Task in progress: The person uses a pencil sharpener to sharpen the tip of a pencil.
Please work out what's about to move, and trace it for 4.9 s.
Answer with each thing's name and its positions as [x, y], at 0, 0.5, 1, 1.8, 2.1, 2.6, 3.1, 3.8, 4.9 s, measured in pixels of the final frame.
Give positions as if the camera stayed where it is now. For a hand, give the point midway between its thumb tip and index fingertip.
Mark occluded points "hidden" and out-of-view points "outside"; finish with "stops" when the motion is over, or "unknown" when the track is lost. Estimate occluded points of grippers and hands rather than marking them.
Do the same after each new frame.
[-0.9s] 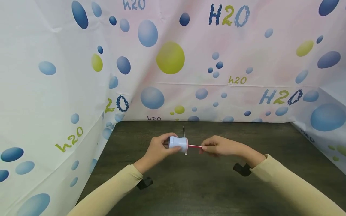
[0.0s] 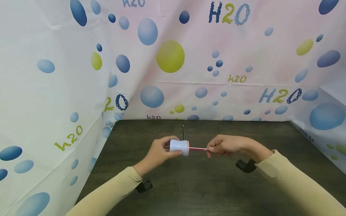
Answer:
light blue pencil sharpener with pink end: [180, 148] [176, 142] [182, 150] [176, 144] [177, 148] [174, 141] [178, 151] [176, 142] [178, 147]
red pencil: [203, 149] [200, 142] [206, 153] [201, 144] [203, 151] [199, 140] [203, 155] [200, 143] [201, 147]
left hand: [179, 147] [176, 140] [181, 149] [176, 144] [177, 147] [174, 138] [177, 150] [177, 141] [179, 147]
right hand: [208, 153] [208, 140] [211, 157] [204, 145] [208, 156] [206, 138] [209, 158] [204, 145] [206, 151]

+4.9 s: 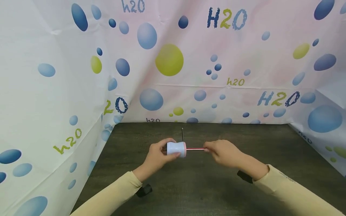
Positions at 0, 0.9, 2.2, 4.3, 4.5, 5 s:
light blue pencil sharpener with pink end: [177, 149] [176, 148] [181, 157] [176, 147] [175, 147] [179, 157]
red pencil: [201, 149] [201, 148] [205, 159] hidden [199, 147] [203, 160]
left hand: [178, 150] [178, 148] [180, 158] [177, 147] [177, 145] [179, 159]
right hand: [205, 153] [207, 151] [209, 162] unknown

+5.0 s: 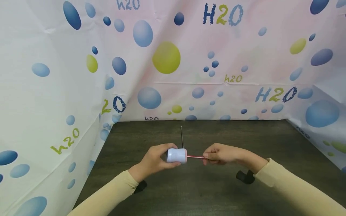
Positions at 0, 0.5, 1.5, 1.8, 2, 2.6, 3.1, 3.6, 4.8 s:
light blue pencil sharpener with pink end: [177, 155] [174, 147] [174, 148] [175, 154] [176, 159] [172, 148] [176, 159] [177, 156] [147, 143]
red pencil: [201, 158] [199, 147] [199, 148] [199, 157] [202, 162] [197, 147] [201, 162] [202, 159] [219, 155]
left hand: [177, 157] [175, 145] [176, 146] [175, 156] [176, 160] [173, 147] [176, 162] [177, 159] [150, 143]
right hand: [205, 160] [205, 146] [205, 147] [204, 163] [206, 166] [202, 148] [207, 167] [208, 162] [224, 159]

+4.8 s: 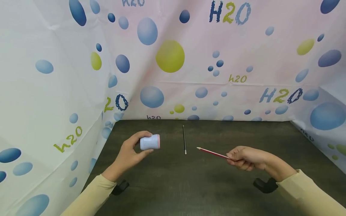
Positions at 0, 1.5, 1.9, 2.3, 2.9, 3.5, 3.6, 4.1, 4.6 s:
red pencil: [223, 157] [232, 148] [229, 140] [224, 137] [216, 134] [210, 134] [209, 135] [206, 136] [204, 139]
right hand: [228, 161] [232, 153] [229, 146] [223, 142] [214, 138] [208, 138] [208, 138] [205, 139] [204, 143]

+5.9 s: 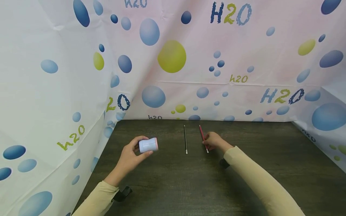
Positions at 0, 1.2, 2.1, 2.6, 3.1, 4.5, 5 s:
right hand: [204, 142] [207, 138] [200, 134] [192, 136] [189, 137] [186, 141] [188, 138]

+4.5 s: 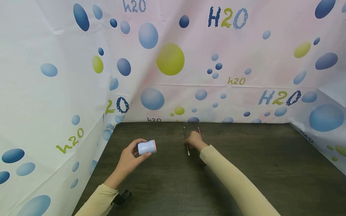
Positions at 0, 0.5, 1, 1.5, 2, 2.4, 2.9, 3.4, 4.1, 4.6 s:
light blue pencil sharpener with pink end: [147, 147] [148, 146] [148, 145] [149, 144] [148, 143] [150, 142] [153, 142] [157, 142] [160, 143] [165, 146]
black pencil: [187, 141] [187, 140] [187, 138] [189, 138] [193, 138] [197, 139] [201, 139] [204, 141] [208, 146] [206, 151]
left hand: [147, 147] [148, 147] [148, 145] [149, 144] [149, 143] [150, 142] [153, 142] [157, 142] [161, 143] [166, 147]
right hand: [185, 143] [187, 140] [187, 139] [188, 138] [193, 138] [197, 139] [201, 141] [203, 143] [209, 148] [208, 153]

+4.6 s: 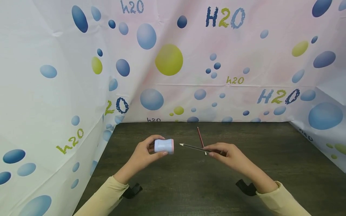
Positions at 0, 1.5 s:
light blue pencil sharpener with pink end: [164, 146] [172, 154]
black pencil: [205, 151] [196, 155]
left hand: [165, 147] [174, 153]

